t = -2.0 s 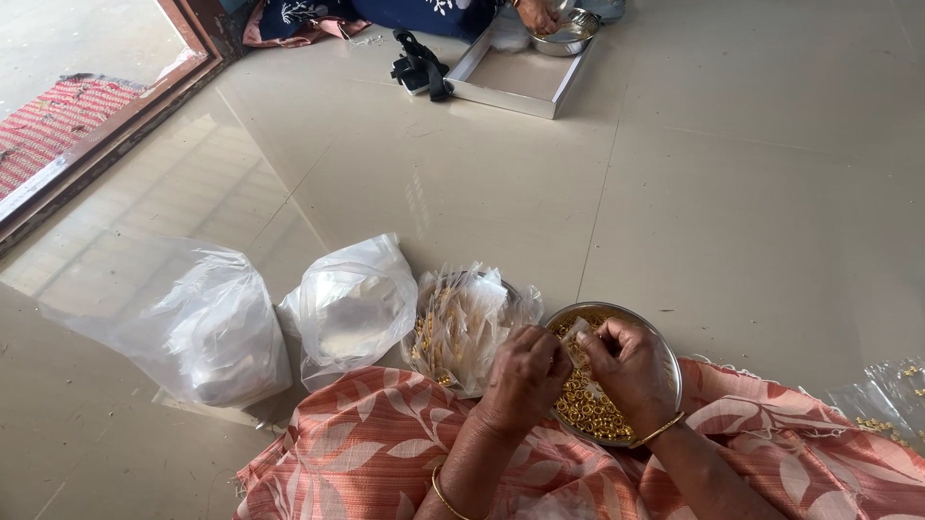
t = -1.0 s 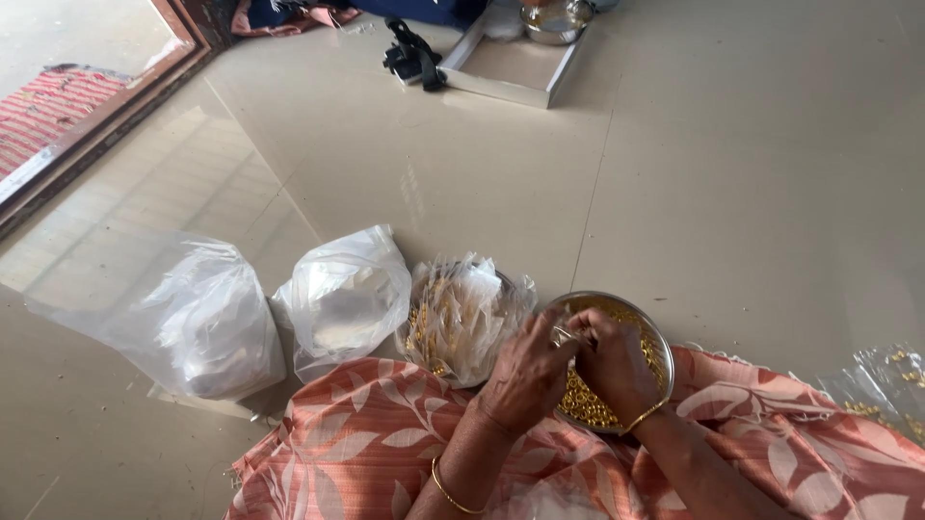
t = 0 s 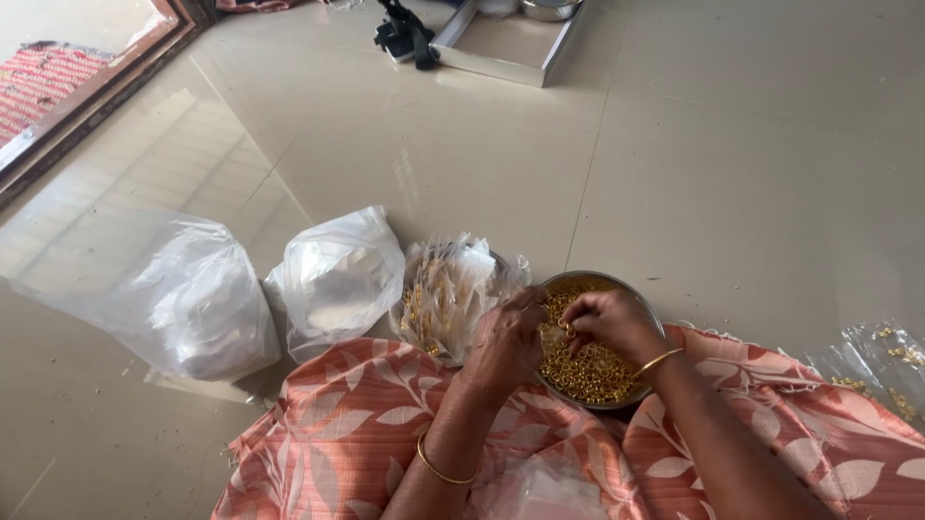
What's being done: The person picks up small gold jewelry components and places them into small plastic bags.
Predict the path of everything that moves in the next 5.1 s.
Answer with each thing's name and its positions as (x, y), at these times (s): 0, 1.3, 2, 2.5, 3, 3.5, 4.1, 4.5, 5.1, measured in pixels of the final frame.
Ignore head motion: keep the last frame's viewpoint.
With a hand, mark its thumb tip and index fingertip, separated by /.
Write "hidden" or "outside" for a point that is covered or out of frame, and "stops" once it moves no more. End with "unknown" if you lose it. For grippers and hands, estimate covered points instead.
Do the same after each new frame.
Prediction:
small clear plastic bag: (552, 337) (553, 340) (552, 344) (548, 342) (548, 344) (559, 340) (558, 327) (538, 327) (536, 323)
pinch of small gold rings: hidden (580, 331) (577, 316) (566, 328) (552, 341) (551, 347) (554, 339) (537, 340) hidden
left hand: (531, 322)/(550, 315) (532, 330)/(547, 315) (557, 351)/(543, 335) (554, 354)/(554, 337) (557, 354)/(552, 335) (548, 318)/(542, 332) (546, 324)/(537, 325) (539, 313)/(538, 312) (536, 329)/(537, 320)
right hand: (574, 330)/(565, 326) (584, 326)/(574, 324) (588, 313)/(571, 292) (580, 330)/(547, 294) (575, 334)/(546, 292) (588, 364)/(560, 305) (576, 316)/(568, 310) (551, 331)/(544, 327) (532, 331)/(526, 317)

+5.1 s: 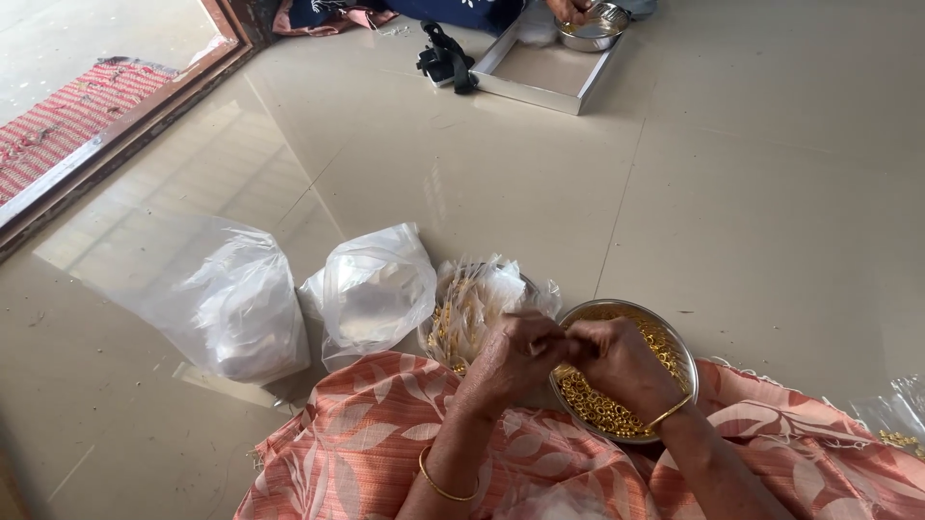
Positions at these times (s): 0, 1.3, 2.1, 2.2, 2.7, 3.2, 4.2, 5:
small clear plastic bag: (567, 350) (520, 306) hidden hidden hidden hidden hidden hidden
left hand: (566, 355)/(568, 347) (555, 397)/(545, 375) (553, 378)/(543, 332) (558, 377)/(545, 337) (566, 396)/(568, 355) (538, 324)/(538, 314) (531, 457)/(528, 454) (519, 463)/(517, 478)
right hand: (562, 357)/(556, 342) (515, 261)/(502, 275) (562, 264)/(542, 278) (553, 262)/(535, 269) (551, 268)/(560, 264) (572, 461)/(565, 443) (566, 458)/(568, 458) (570, 451)/(548, 456)

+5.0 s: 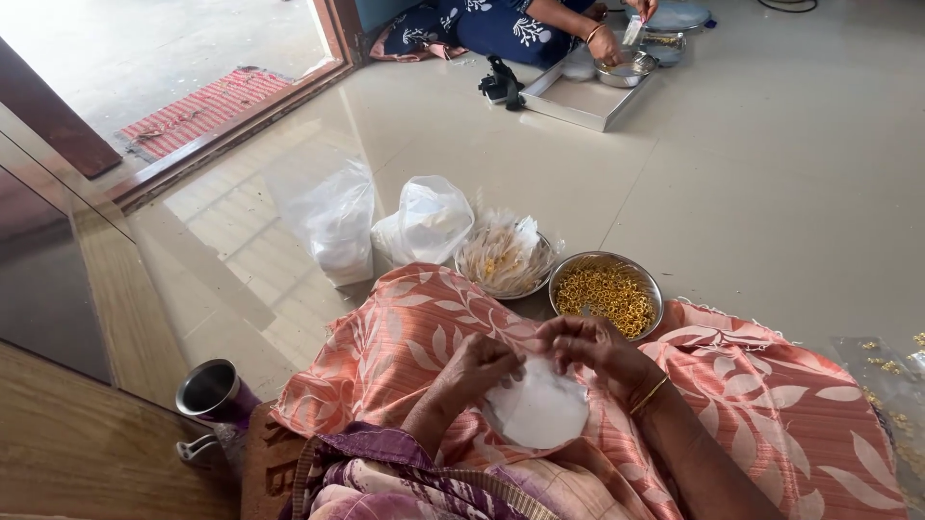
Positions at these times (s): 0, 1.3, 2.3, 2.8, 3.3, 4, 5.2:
small clear plastic bag: (535, 351) (536, 351) (523, 353) (592, 337) (577, 295) (571, 280) (572, 301)
left hand: (522, 355)/(520, 370) (533, 331)/(516, 359) (514, 323)/(512, 342) (590, 324)/(591, 321) (566, 276)/(565, 280) (570, 278)/(570, 285) (569, 286)/(568, 290)
right hand: (557, 335)/(542, 340) (541, 348)/(551, 366) (538, 359)/(532, 365) (608, 342)/(607, 344) (595, 298)/(588, 299) (597, 271)/(583, 285) (584, 305)/(583, 312)

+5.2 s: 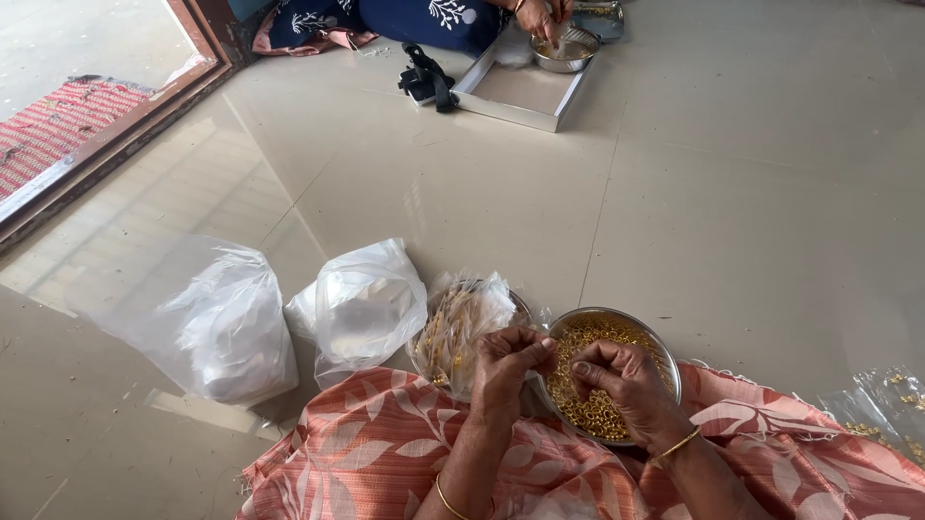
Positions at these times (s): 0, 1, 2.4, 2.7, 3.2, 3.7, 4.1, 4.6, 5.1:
left hand: (550, 342)/(550, 348) (552, 346)/(545, 323) (560, 355)/(561, 342) (559, 359)/(563, 362) (554, 351)/(549, 356) (552, 348)/(550, 333) (549, 353)/(550, 355) (551, 341)/(549, 351) (544, 362)/(544, 362)

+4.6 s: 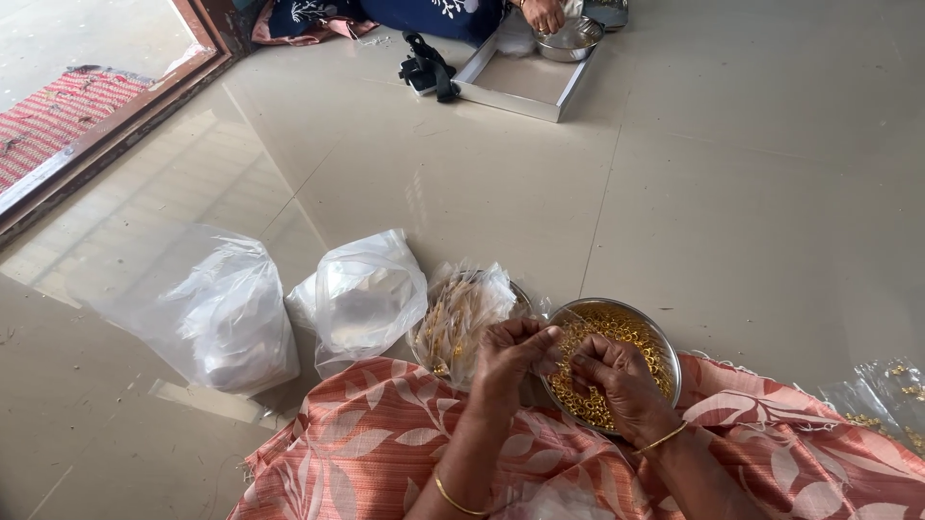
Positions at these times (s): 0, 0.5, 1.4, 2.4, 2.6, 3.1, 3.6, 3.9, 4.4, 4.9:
small clear plastic bag: (562, 352) (562, 360) (564, 373) (567, 370) (558, 359) (570, 355) (568, 365) (571, 367) (575, 360) (574, 368)
left hand: (555, 330)/(553, 340) (548, 352)/(549, 352) (563, 358)/(560, 357) (565, 355)/(567, 348) (546, 332)/(549, 335) (551, 325)/(538, 327) (548, 346)/(550, 346) (555, 349)/(552, 358) (565, 358)/(567, 356) (566, 348)/(561, 372)
right hand: (572, 357)/(575, 370) (571, 361)/(581, 382) (574, 350)/(577, 378) (562, 364)/(561, 374) (568, 363)/(566, 371) (573, 358)/(593, 367) (556, 380)/(569, 359) (592, 336)/(598, 298) (577, 367)/(581, 322) (583, 343)/(584, 318)

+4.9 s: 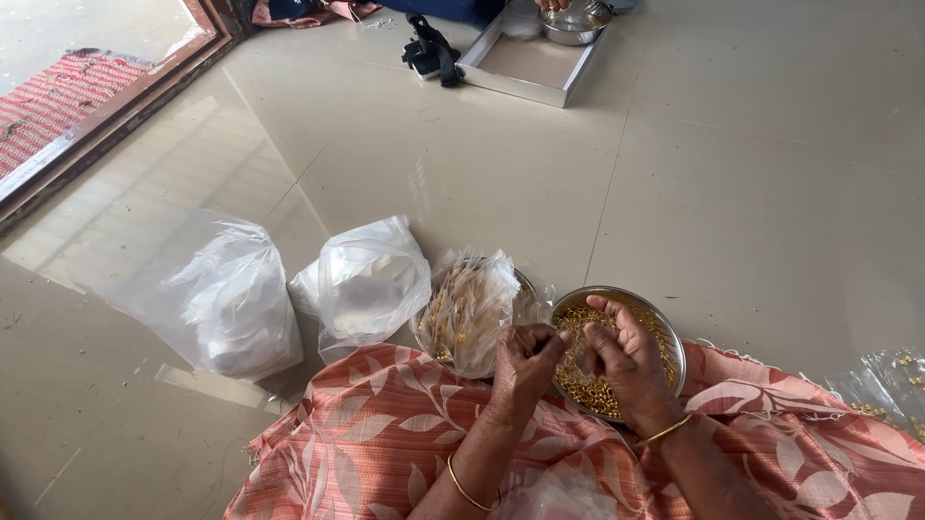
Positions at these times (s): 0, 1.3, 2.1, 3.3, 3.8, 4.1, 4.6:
left hand: (567, 334)/(560, 358) (576, 333)/(571, 358) (583, 345)/(574, 366) (569, 332)/(559, 347) (561, 329)/(560, 326) (566, 337)/(569, 343) (540, 311)/(546, 328)
right hand: (584, 329)/(585, 305) (588, 338)/(592, 308) (593, 335)/(593, 345) (548, 388)/(551, 341) (585, 340)/(599, 359) (578, 337)/(585, 365) (583, 338)/(596, 362)

